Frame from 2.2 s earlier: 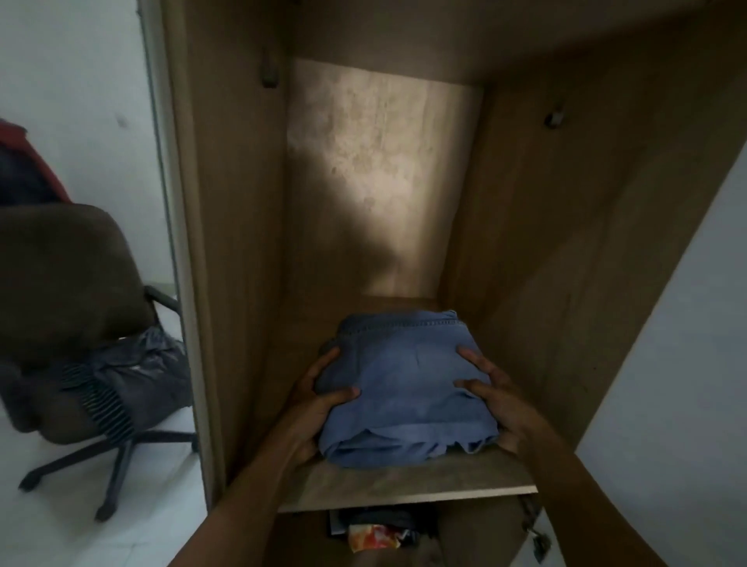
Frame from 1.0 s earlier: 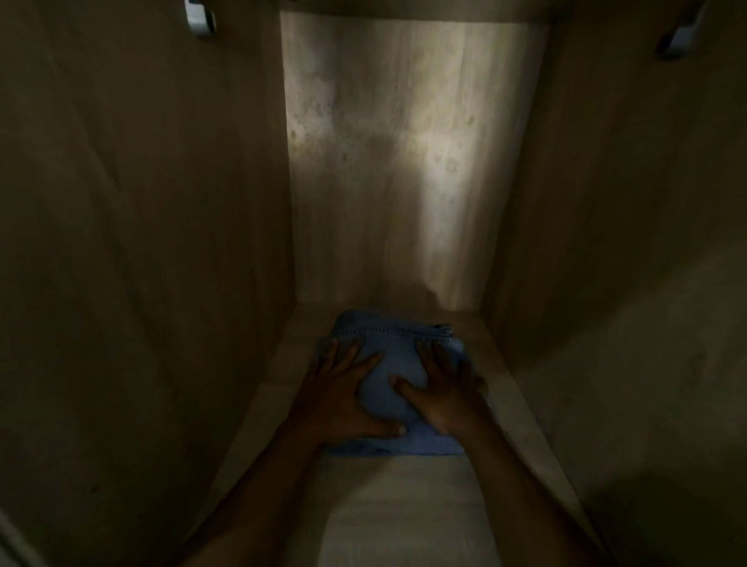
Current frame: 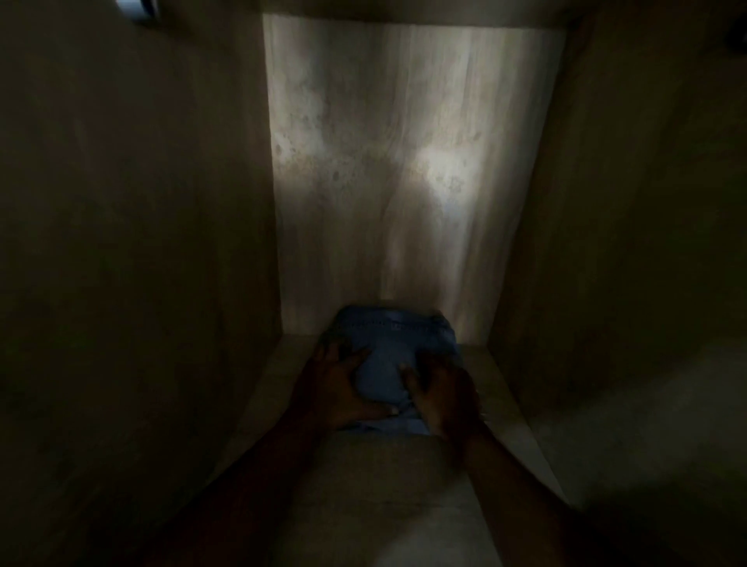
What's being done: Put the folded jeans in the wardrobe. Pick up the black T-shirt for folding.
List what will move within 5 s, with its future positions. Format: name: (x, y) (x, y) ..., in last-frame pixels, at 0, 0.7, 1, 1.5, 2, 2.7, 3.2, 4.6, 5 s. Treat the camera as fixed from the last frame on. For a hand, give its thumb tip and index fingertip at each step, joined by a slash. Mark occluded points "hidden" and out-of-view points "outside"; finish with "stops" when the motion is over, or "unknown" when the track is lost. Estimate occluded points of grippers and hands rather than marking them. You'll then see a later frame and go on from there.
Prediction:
folded blue jeans: (389, 367) (395, 394) (395, 394) hidden hidden hidden hidden hidden hidden
left hand: (400, 407)/(369, 339) outside/(247, 540) unknown
right hand: (403, 359)/(408, 363) outside/(342, 507) unknown

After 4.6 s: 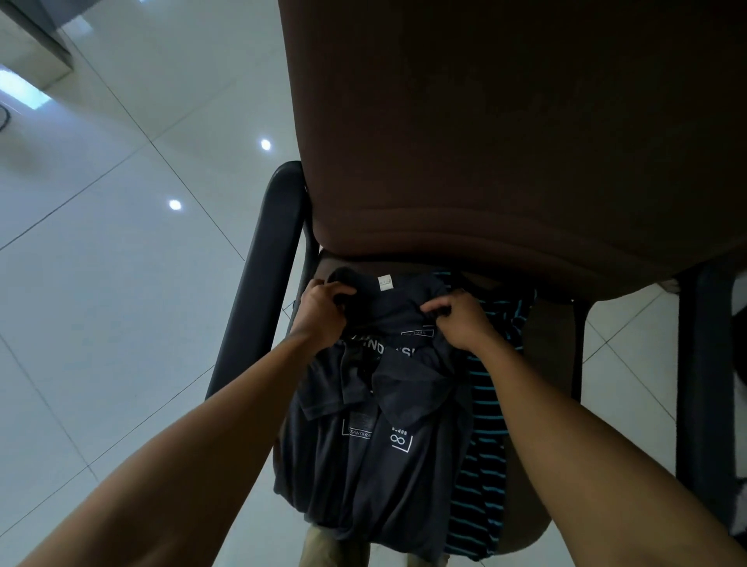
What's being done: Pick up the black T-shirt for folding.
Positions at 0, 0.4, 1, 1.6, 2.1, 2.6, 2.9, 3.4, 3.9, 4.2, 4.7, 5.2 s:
black Indonesia T-shirt: (376, 409) (382, 409) outside hidden hidden hidden hidden hidden hidden hidden hidden hidden
left hand: (335, 304)/(351, 289) (355, 312)/(362, 288) outside unknown
right hand: (443, 316)/(421, 310) (458, 315)/(455, 294) outside unknown

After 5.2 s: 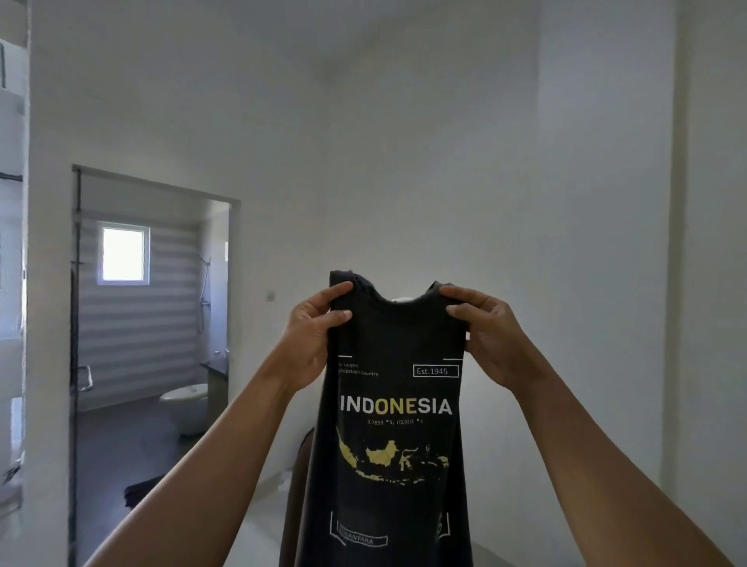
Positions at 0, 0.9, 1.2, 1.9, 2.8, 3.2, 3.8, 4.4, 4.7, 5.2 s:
black Indonesia T-shirt: (392, 438) (369, 520) (366, 534) outside outside outside outside outside outside outside
left hand: (349, 311)/(354, 288) (348, 440)/(358, 443) (346, 472)/(355, 479) outside outside outside outside outside outside outside
right hand: (448, 308)/(437, 295) (403, 436)/(391, 445) (399, 476)/(388, 491) outside outside outside outside outside outside outside

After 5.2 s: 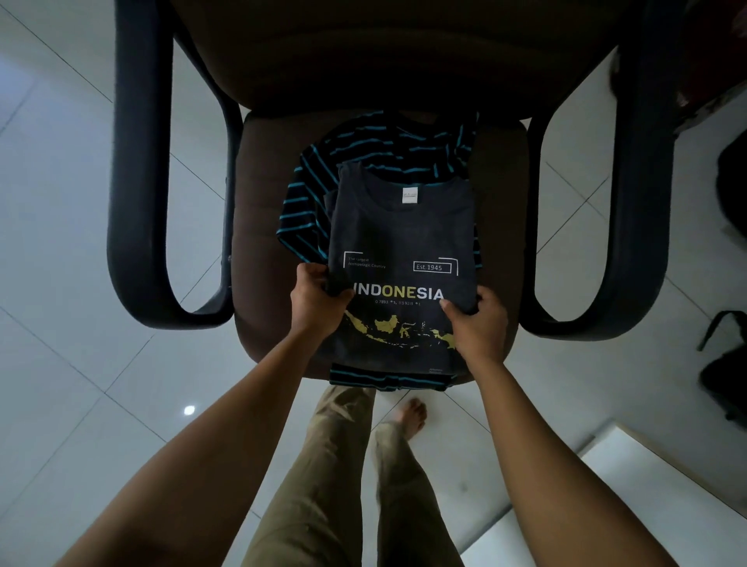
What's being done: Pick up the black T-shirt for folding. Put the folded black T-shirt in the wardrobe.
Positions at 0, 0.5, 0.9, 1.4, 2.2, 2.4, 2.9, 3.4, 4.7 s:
black Indonesia T-shirt: (399, 278) (394, 286) (398, 283) (395, 284) (400, 292) (397, 286) (396, 282) outside hidden
left hand: (351, 289)/(326, 270) (348, 295)/(327, 272) (343, 300)/(349, 279) (353, 319)/(350, 311) (360, 321)/(363, 281) (358, 298)/(360, 269) (350, 293)/(356, 253) (406, 546)/(442, 417) unknown
right hand: (441, 302)/(458, 291) (428, 311)/(473, 272) (443, 309)/(487, 265) (427, 315)/(462, 283) (432, 330)/(439, 280) (428, 319)/(431, 296) (440, 315)/(447, 274) outside/(640, 539) unknown

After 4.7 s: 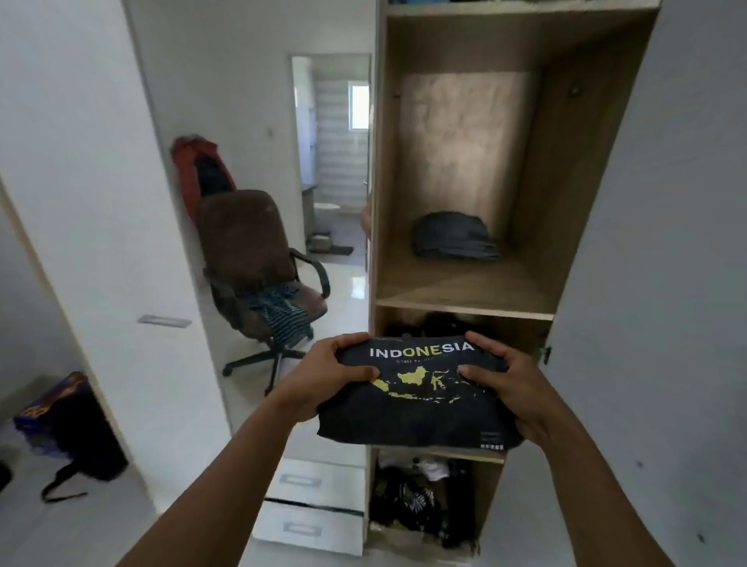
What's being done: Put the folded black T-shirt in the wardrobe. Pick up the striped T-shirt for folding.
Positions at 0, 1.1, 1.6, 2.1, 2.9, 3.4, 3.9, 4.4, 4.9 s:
black Indonesia T-shirt: (418, 392) (465, 293) (462, 276) (470, 264) (470, 268) (476, 264) (452, 271) hidden hidden
left hand: (380, 372)/(371, 334) (436, 265)/(426, 259) (434, 262)/(421, 250) (434, 282)/(429, 269) (461, 279)/(445, 273) (457, 295)/(446, 284) (308, 402)/(294, 390) outside unknown
right hand: (456, 372)/(462, 334) (485, 269)/(492, 263) (494, 264)/(502, 257) (496, 283)/(499, 268) (476, 282)/(483, 277) (479, 292)/(477, 291) (332, 374)/(326, 367) outside outside

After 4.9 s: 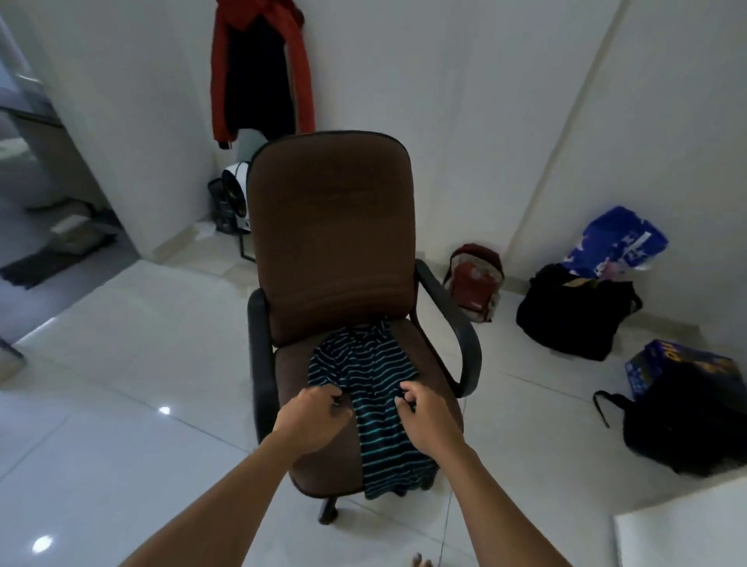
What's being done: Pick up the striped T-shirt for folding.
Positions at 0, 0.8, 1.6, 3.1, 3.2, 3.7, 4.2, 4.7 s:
black and teal striped T-shirt: (376, 403) (376, 403) (377, 404) (388, 358) (392, 346) (435, 183) (448, 56) (499, 22)
left hand: (351, 409)/(346, 399) (360, 363)/(347, 354) (337, 382)/(317, 389) (330, 294)/(343, 284) (332, 277)/(350, 265) (335, 36)/(378, 12) outside outside
right hand: (398, 395)/(402, 381) (394, 360)/(393, 358) (414, 351)/(419, 360) (417, 278)/(407, 278) (432, 264)/(422, 264) (534, 34)/(521, 26) outside outside

